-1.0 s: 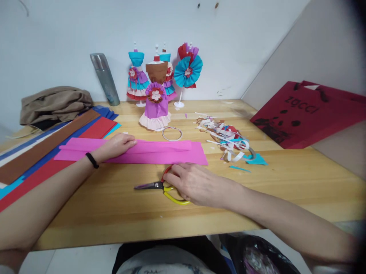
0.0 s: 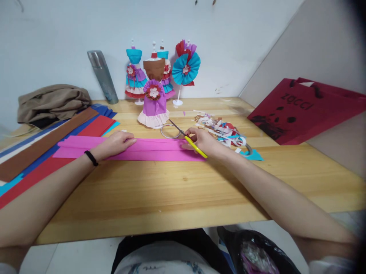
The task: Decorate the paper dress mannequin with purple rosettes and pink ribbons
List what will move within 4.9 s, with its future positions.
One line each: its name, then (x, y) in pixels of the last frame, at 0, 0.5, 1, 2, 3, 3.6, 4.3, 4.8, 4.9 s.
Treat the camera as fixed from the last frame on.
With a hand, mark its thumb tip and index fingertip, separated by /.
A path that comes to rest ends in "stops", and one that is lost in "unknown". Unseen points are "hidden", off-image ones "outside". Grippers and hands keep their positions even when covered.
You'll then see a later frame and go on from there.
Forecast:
scissors with red and yellow handles: (188, 139) (189, 141) (178, 156) (168, 181) stops
left hand: (137, 140)/(128, 146) (137, 145)/(128, 145) (137, 145)/(128, 146) (109, 150)/(103, 146) (109, 151)/(101, 146) (89, 152)/(83, 148) (61, 144)/(59, 146) (151, 151)/(159, 153) (150, 151)/(160, 151)
right hand: (179, 146)/(185, 140) (186, 143)/(185, 139) (179, 156)/(171, 149) (174, 183)/(156, 167) (146, 174)/(139, 157) (174, 168)/(166, 156) (171, 151)/(160, 153) (165, 151)/(161, 152) (166, 150)/(161, 152)

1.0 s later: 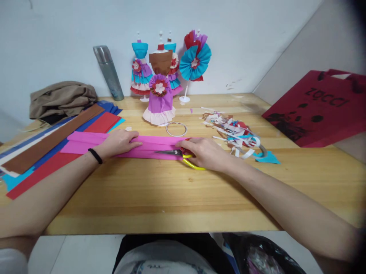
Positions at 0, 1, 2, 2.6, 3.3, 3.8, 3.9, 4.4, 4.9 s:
pink crepe paper sheet: (137, 148) (145, 148) (143, 150) (142, 148) (138, 149) (139, 146) (138, 145) stops
scissors with red and yellow handles: (183, 155) (173, 181) stops
left hand: (142, 143)/(133, 143) (114, 147)/(107, 142) (113, 148)/(106, 142) (94, 149)/(89, 144) (68, 140)/(66, 142) (155, 149)/(164, 151) (155, 149)/(165, 150) (150, 149)/(161, 145) (153, 159)/(162, 143)
right hand: (185, 155)/(176, 148) (178, 183)/(160, 166) (149, 173)/(144, 155) (179, 168)/(171, 154) (177, 149)/(165, 152) (170, 149)/(166, 151) (171, 149)/(166, 151) (180, 143)/(176, 142) (171, 165)/(160, 148)

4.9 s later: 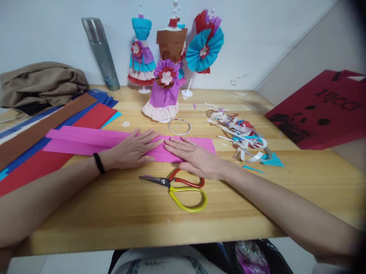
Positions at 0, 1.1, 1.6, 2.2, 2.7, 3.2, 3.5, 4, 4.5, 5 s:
pink crepe paper sheet: (134, 145) (128, 143) (128, 144) (127, 144) (127, 143) (127, 142) (128, 141) (122, 139) stops
left hand: (154, 160)/(163, 142) (146, 151)/(154, 138) (148, 139)/(150, 138) (149, 140)/(149, 142) (154, 139)/(151, 145) (152, 141)/(151, 147) (153, 140)/(151, 146) (151, 138)/(149, 146) (151, 141)/(150, 147) (150, 140)/(157, 142)
right hand: (176, 168)/(162, 148) (190, 141)/(180, 135) (186, 141)/(181, 135) (188, 141)/(181, 138) (188, 143)/(181, 139) (188, 141)/(179, 140) (186, 144)/(181, 146) (184, 141)/(179, 138) (184, 139)/(185, 142) (185, 139)/(187, 143)

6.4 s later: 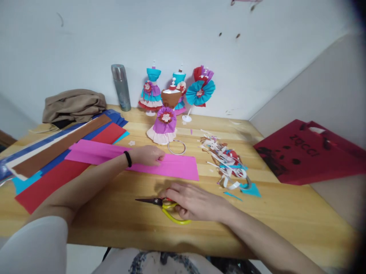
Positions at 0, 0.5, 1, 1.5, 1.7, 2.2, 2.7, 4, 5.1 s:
scissors with red and yellow handles: (165, 205) (217, 185) (219, 185) (210, 174) (206, 172) (204, 174) (204, 174) (204, 174) (197, 174)
left hand: (158, 162)/(158, 163) (162, 164)/(161, 163) (170, 157)/(168, 160) (171, 157)/(166, 159) (173, 157)/(168, 160) (173, 157)/(169, 161) (173, 159)/(168, 159) (171, 161)/(167, 161) (171, 162)/(167, 162)
right hand: (178, 204)/(160, 200) (218, 197)/(211, 180) (218, 190)/(213, 183) (206, 178)/(202, 170) (204, 177)/(197, 168) (200, 178)/(192, 168) (201, 177)/(197, 172) (197, 180)/(196, 172) (190, 179)/(192, 173)

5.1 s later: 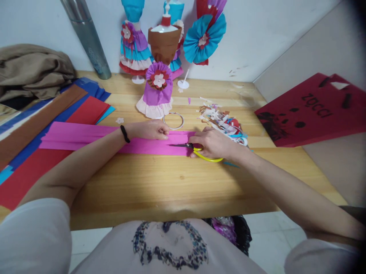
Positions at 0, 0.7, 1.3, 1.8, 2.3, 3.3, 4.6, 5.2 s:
scissors with red and yellow handles: (195, 148) (194, 149) (189, 147) (189, 147) (186, 148) (181, 148) (178, 147) (173, 148)
left hand: (167, 139)/(162, 139) (167, 138)/(161, 138) (167, 139)/(160, 137) (166, 138)/(161, 138) (165, 139)/(162, 139) (165, 140)/(162, 141) (150, 141)/(161, 137) (150, 142)/(161, 138)
right hand: (188, 154)/(190, 147) (186, 155)/(188, 146) (181, 154)/(181, 145) (182, 154)/(185, 145) (179, 155)/(181, 146) (175, 153)/(178, 146) (170, 155)/(174, 145) (166, 156)/(172, 147)

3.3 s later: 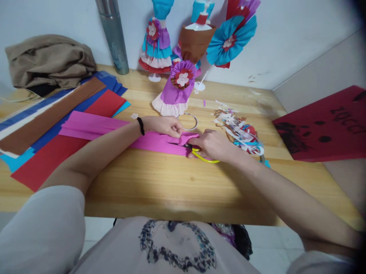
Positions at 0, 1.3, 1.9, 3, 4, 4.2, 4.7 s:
pink crepe paper sheet: (141, 140) (141, 138) (139, 139) (140, 141) (143, 147) stops
scissors with red and yellow handles: (193, 148) (190, 148) (185, 148) (186, 149) (189, 155) stops
left hand: (179, 139)/(176, 139) (163, 139)/(174, 135) (164, 139)/(174, 136) (155, 138)/(162, 133) (164, 143)/(161, 144) stops
right hand: (186, 153)/(190, 146) (182, 154)/(186, 145) (178, 155)/(184, 147) (177, 155)/(179, 146) (181, 162)/(181, 150) (179, 163)/(180, 151) (178, 161)/(180, 153)

